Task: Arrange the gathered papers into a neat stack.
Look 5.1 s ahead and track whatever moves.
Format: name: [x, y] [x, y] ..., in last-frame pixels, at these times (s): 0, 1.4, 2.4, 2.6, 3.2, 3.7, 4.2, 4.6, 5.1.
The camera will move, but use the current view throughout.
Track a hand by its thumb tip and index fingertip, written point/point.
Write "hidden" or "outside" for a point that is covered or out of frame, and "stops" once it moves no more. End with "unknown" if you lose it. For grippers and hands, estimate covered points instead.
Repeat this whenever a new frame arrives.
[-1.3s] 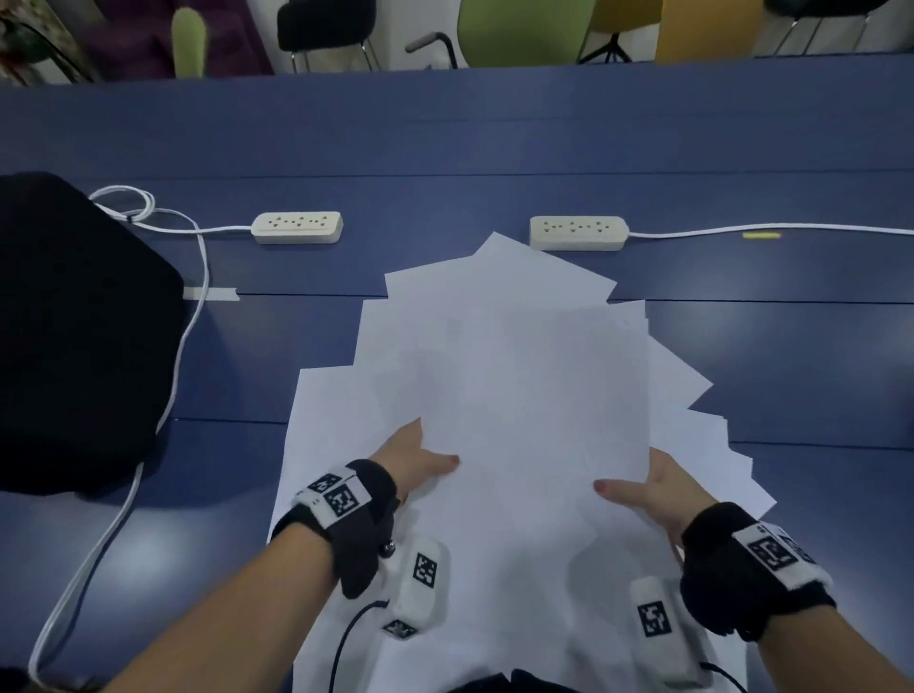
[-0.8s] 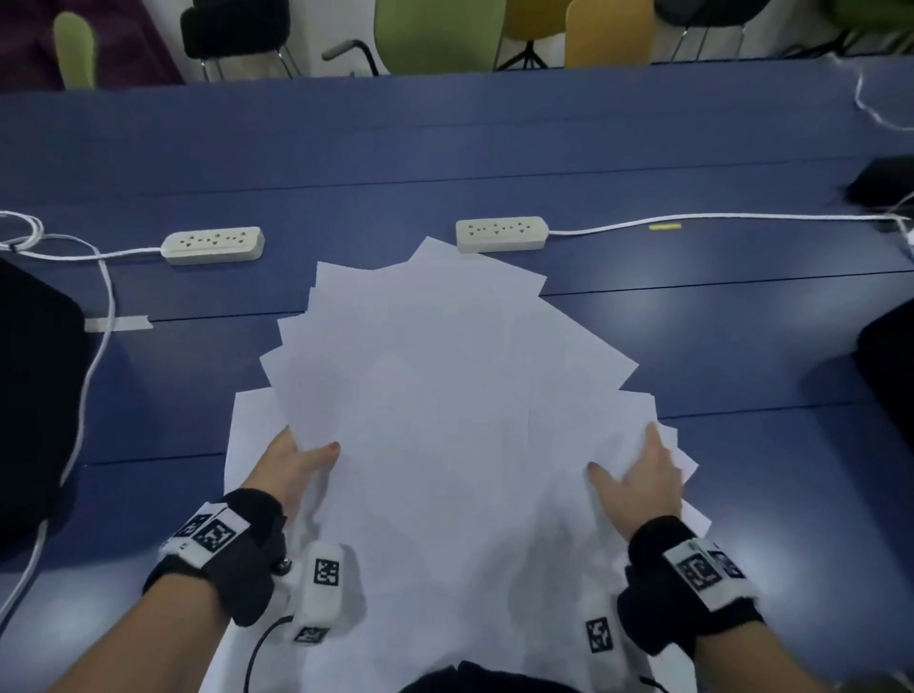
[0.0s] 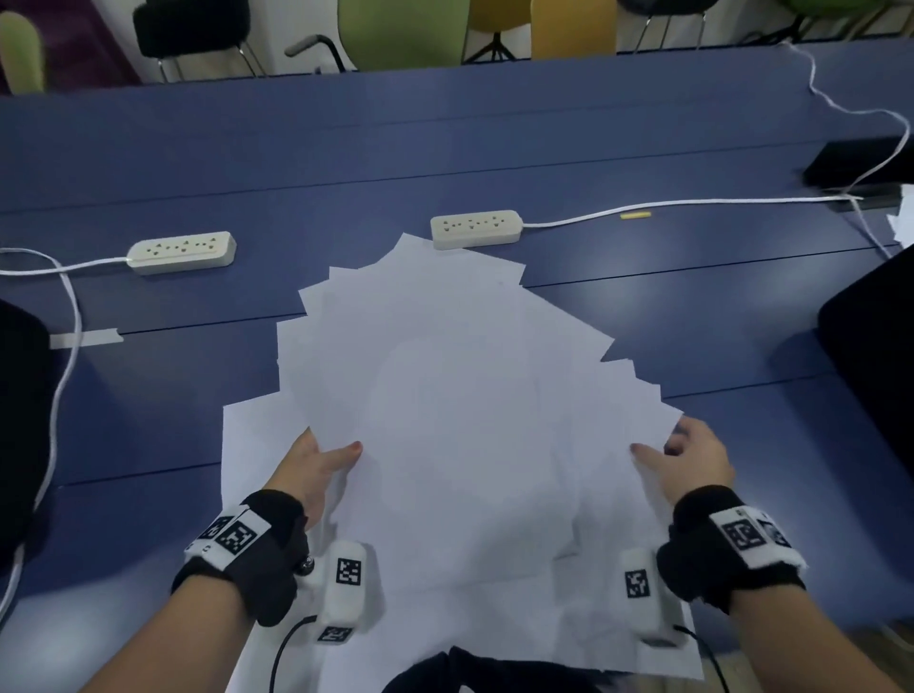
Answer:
stack of white paper sheets: [460, 457] [482, 449] [548, 369] [537, 348] [461, 449] [444, 454] [438, 448] [452, 444] [451, 442]
left hand: [362, 446]/[369, 419] [370, 447]/[367, 427] [370, 443]/[371, 423] [383, 442]/[376, 426] [378, 419]/[379, 423] [374, 450]/[335, 453] [364, 463]/[348, 446] [369, 491]/[360, 446] [374, 463]/[367, 446]
right hand: [637, 447]/[668, 424] [693, 427]/[677, 425] [877, 279]/[887, 254] [700, 346]/[736, 354] [592, 461]/[600, 449] [560, 395]/[608, 346] [541, 364]/[553, 347] [593, 345]/[599, 353] [554, 492]/[576, 492]

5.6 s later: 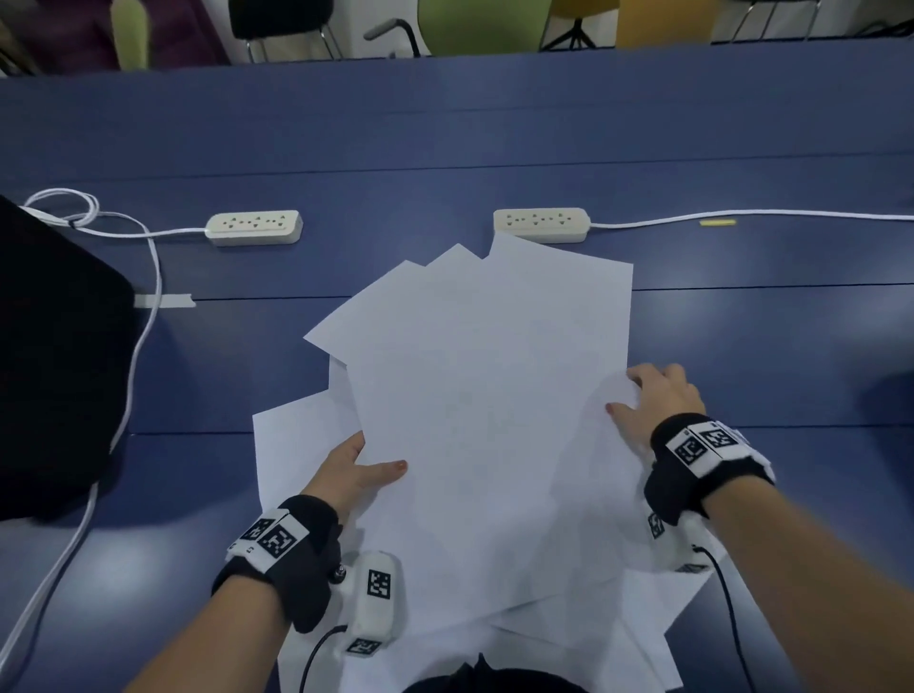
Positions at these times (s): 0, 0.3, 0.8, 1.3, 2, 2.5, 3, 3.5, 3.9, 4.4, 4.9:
stack of white paper sheets: [488, 450] [475, 447] [462, 438] [469, 438] [450, 444] [459, 439] [467, 445] [453, 449] [456, 446] stops
left hand: [406, 464]/[405, 436] [378, 465]/[376, 435] [369, 462]/[365, 436] [366, 470]/[373, 438] [383, 468]/[381, 435] [367, 469]/[370, 428] [365, 464]/[368, 431] [372, 471]/[378, 452] [384, 467]/[381, 443] stops
right hand: [609, 403]/[631, 377] [616, 413]/[623, 396] [598, 472]/[614, 451] [621, 385]/[615, 376] [511, 365]/[488, 329] [578, 407]/[588, 394] [621, 397]/[648, 381] [568, 429]/[565, 405] [559, 389]/[576, 371] [581, 409]/[576, 400] [567, 390]/[585, 370]

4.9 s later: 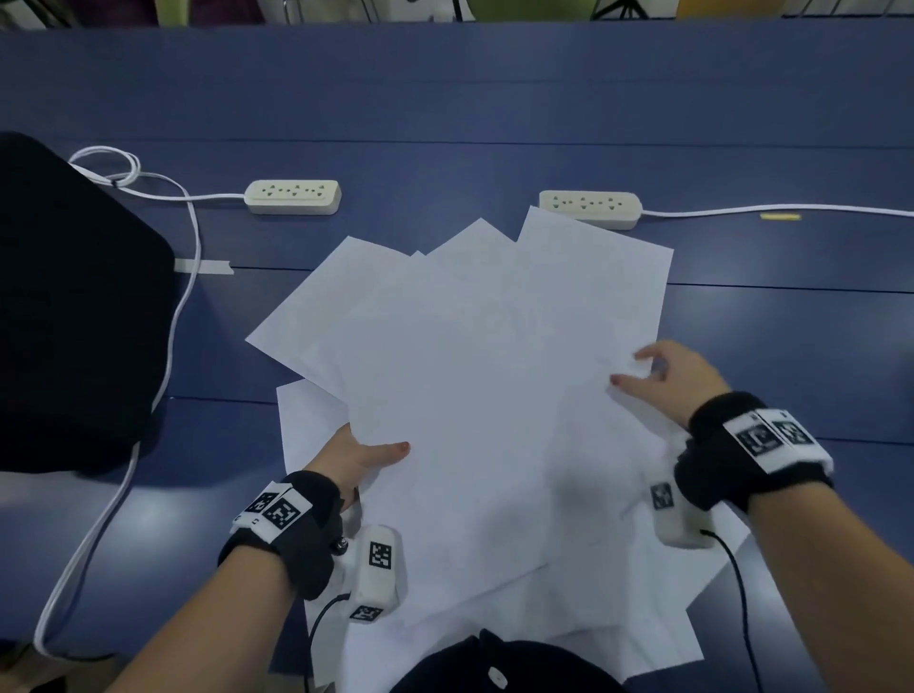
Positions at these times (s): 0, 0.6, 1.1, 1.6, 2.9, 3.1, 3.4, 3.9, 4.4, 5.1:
stack of white paper sheets: [488, 429] [494, 429] [505, 434] [500, 419] [512, 443] [512, 451] [499, 433] [492, 427] [496, 418] [494, 430]
left hand: [412, 449]/[413, 421] [422, 445]/[421, 421] [434, 433]/[427, 401] [432, 438]/[429, 412] [441, 454]/[438, 423] [442, 455]/[428, 423] [403, 428]/[396, 403] [383, 423]/[385, 407] [403, 399]/[397, 379] [416, 415]/[408, 392]
right hand: [610, 385]/[629, 366] [617, 348]/[617, 320] [620, 388]/[616, 375] [654, 287]/[638, 290] [602, 319]/[613, 328] [572, 366]/[574, 377] [641, 362]/[647, 363] [636, 373]/[661, 346] [629, 417]/[651, 372] [597, 452]/[591, 416]

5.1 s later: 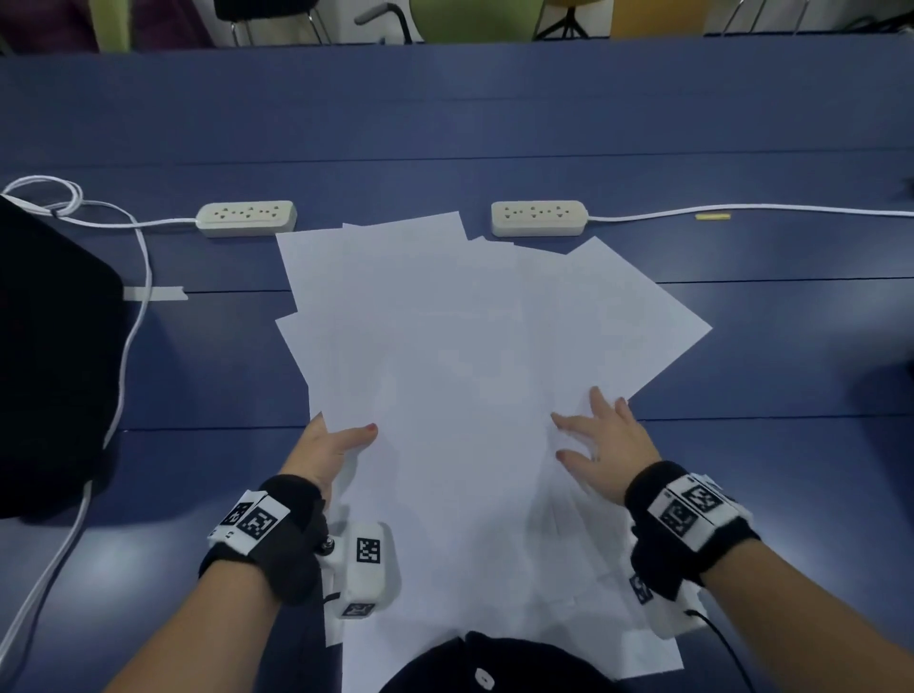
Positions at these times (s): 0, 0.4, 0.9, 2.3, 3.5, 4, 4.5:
stack of white paper sheets: [460, 436] [462, 434] [459, 433] [438, 425] [438, 419] [442, 431] [450, 430]
left hand: [381, 427]/[373, 405] [391, 425]/[384, 401] [385, 430]/[382, 406] [370, 434]/[371, 415] [367, 429]/[374, 416] [370, 448]/[381, 428] [375, 442]/[374, 419]
right hand: [559, 448]/[552, 414] [573, 409]/[565, 370] [550, 417]/[590, 398] [532, 395]/[540, 385] [516, 370]/[535, 359] [536, 380]/[538, 385] [549, 370]/[548, 378]

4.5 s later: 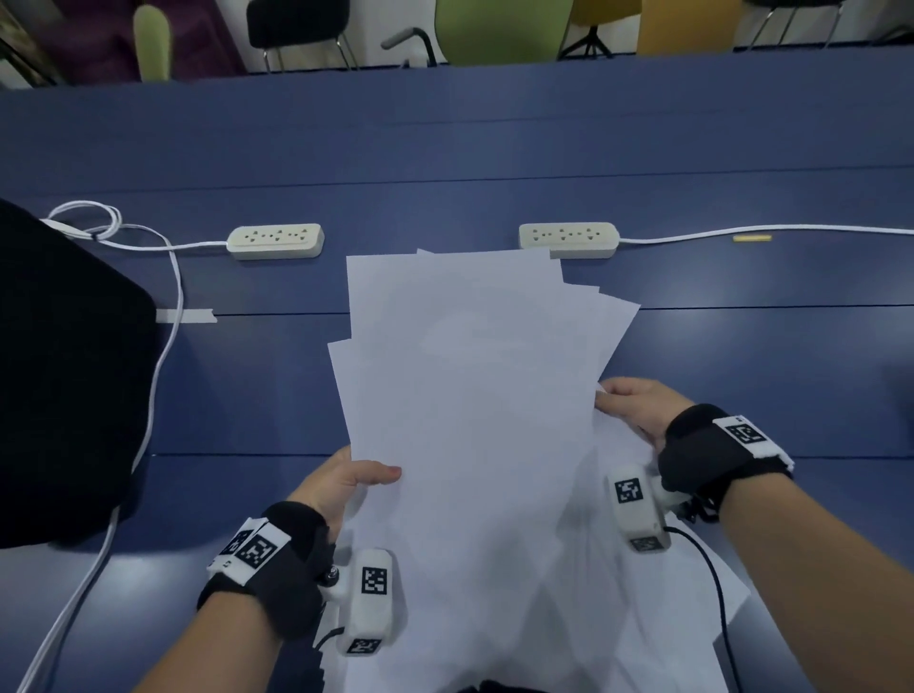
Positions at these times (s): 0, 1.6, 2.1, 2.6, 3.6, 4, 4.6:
stack of white paper sheets: [478, 464] [514, 475] [557, 424] [516, 432] [480, 479] stops
left hand: [402, 478]/[399, 450] [350, 487]/[351, 468] [374, 485]/[369, 464] [321, 468]/[349, 453] [414, 462]/[406, 451] [389, 442]/[387, 440] [386, 438]/[393, 450]
right hand: [582, 402]/[581, 411] [761, 324]/[763, 346] [738, 280]/[745, 314] [654, 334]/[652, 331] [604, 454]/[569, 444] [611, 495]/[581, 476] [574, 460]/[593, 472]

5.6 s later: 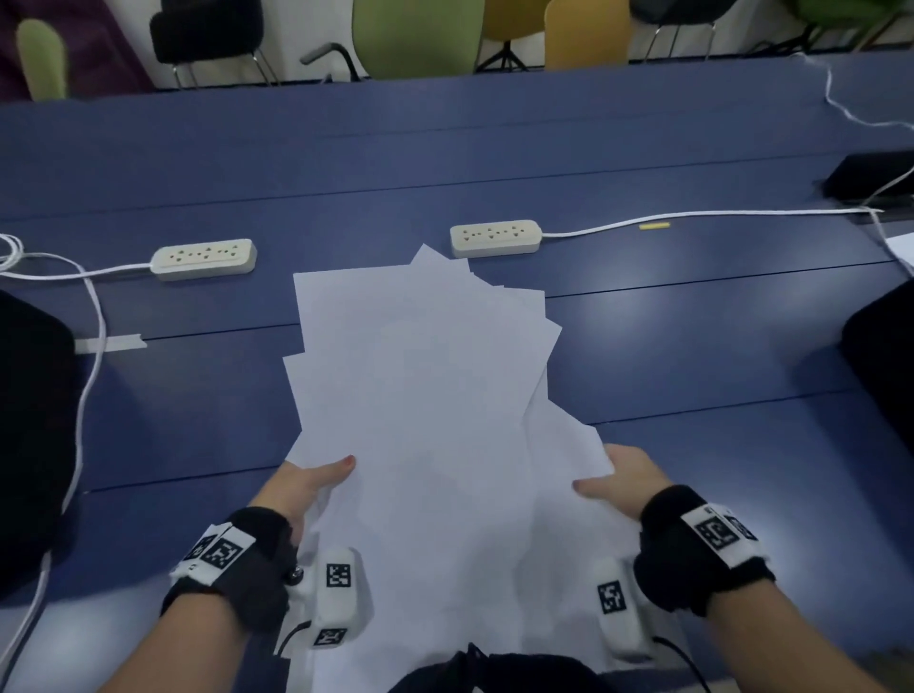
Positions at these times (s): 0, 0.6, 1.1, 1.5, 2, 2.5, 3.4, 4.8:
stack of white paper sheets: [436, 460] [392, 449] [401, 450] [406, 460] [422, 470] [442, 444] [430, 463] [388, 447]
left hand: [357, 461]/[352, 451] [305, 457]/[316, 471] [325, 451]/[332, 446] [334, 447]/[331, 449] [333, 454]/[316, 473] [320, 468]/[285, 471] [330, 427]/[333, 443] [309, 473]/[296, 468]
right hand: [575, 484]/[577, 466] [555, 411]/[585, 378] [492, 391]/[538, 362] [475, 380]/[508, 376] [531, 406]/[535, 383] [645, 329]/[637, 318] [535, 435]/[538, 427] [514, 377]/[550, 327]

